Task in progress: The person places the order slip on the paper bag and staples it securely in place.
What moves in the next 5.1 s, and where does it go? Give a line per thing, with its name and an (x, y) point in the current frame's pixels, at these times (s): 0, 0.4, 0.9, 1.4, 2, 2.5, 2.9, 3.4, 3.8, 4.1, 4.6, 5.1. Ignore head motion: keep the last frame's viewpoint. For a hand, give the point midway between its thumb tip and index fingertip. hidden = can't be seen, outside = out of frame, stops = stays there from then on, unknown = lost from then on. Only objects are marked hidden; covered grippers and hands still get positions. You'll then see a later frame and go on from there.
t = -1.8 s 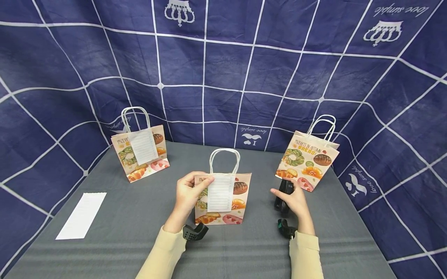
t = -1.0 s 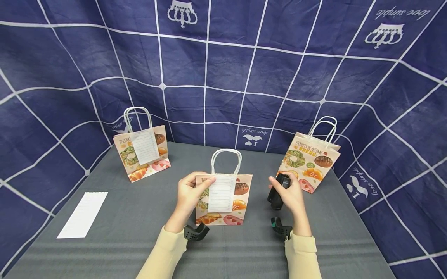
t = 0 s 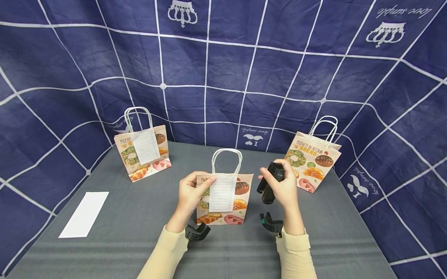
black stapler: (270, 182) (263, 178) (252, 175) (240, 172) (235, 166) (231, 163) (229, 163) stops
right hand: (266, 169) (257, 165) (243, 163) (231, 159) (225, 154) (220, 151) (218, 151) (216, 153) stops

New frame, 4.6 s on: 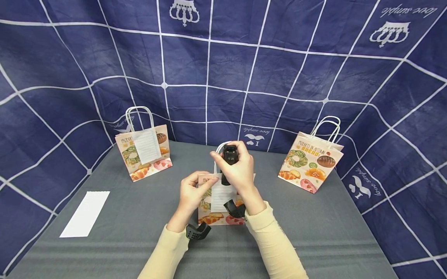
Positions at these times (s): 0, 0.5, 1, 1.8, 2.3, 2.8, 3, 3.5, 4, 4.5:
left hand: (211, 179) (211, 179) (216, 180) stops
right hand: (216, 152) (216, 152) (216, 152) (214, 155) (220, 154) (243, 155) (235, 168) (228, 179) stops

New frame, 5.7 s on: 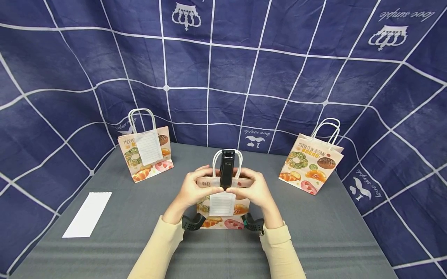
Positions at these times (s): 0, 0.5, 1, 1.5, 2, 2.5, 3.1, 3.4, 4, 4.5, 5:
bread-print paper bag with slip: (223, 203) (223, 203) (223, 203) (223, 203) (222, 203) (221, 203) (222, 203) (221, 203) (219, 201) (218, 199) (211, 190)
black stapler: (227, 169) (227, 165) (228, 158) (228, 156) (227, 156) (234, 154) (250, 153) (257, 154) (264, 157) (273, 161) (288, 175)
left hand: (217, 183) (217, 179) (218, 173) (218, 171) (218, 171) (208, 176) (196, 189) (195, 191) (193, 189) (192, 186) (186, 178)
right hand: (227, 183) (227, 179) (230, 164) (229, 161) (228, 158) (236, 156) (253, 155) (260, 155) (273, 158) (283, 162) (296, 176)

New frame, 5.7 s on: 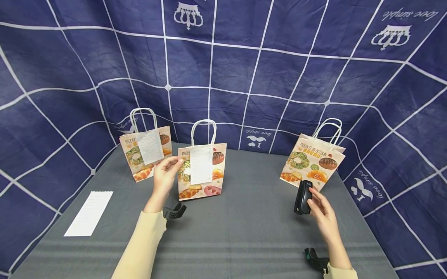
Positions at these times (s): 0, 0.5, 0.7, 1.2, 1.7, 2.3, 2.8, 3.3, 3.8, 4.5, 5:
bread-print paper bag with slip: (201, 171) (196, 164) (194, 163) (192, 159) stops
black stapler: (303, 197) (311, 208) (315, 211) (315, 217) (314, 219) stops
left hand: (177, 161) (171, 155) (169, 153) (168, 151) (166, 148) (165, 147) (164, 146) (161, 149) (155, 155) (130, 171) (112, 183)
right hand: (310, 196) (318, 207) (321, 209) (320, 213) (319, 214) (319, 215) (319, 214) (319, 214) (319, 213) (324, 203) (325, 196)

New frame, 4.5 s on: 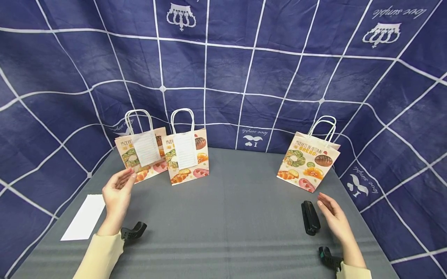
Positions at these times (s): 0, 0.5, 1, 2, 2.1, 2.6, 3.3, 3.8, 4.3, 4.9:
white order slip: (85, 217) (85, 217) (85, 217) (87, 215) (87, 215) (87, 217) (93, 215) (97, 215) (100, 212) (97, 216)
left hand: (126, 173) (108, 185) (94, 198) (82, 221) (83, 222) (79, 227) (76, 227) (79, 227) (87, 227) (72, 226)
right hand: (320, 200) (321, 193) (320, 187) (327, 172) (327, 171) (336, 167) (334, 165) (331, 167) stops

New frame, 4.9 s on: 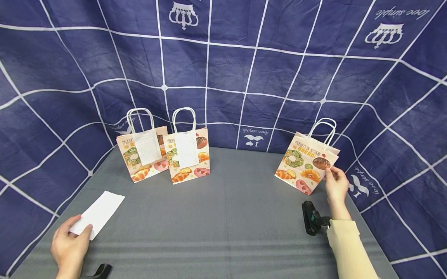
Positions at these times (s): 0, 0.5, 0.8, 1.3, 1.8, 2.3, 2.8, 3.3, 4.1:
bread-print paper bag: (306, 164) (301, 164) (298, 165) (293, 166) (285, 168) (276, 171) (265, 172) (253, 175) (241, 181)
white order slip: (98, 215) (101, 213) (106, 211) (124, 205) (150, 191) (172, 187) (192, 183) (208, 181) (219, 184)
left hand: (73, 224) (73, 221) (83, 221) (101, 210) (130, 200) (154, 197) (175, 193) (193, 189) (204, 191)
right hand: (330, 168) (325, 168) (322, 168) (316, 168) (310, 169) (301, 171) (290, 172) (278, 173) (264, 177)

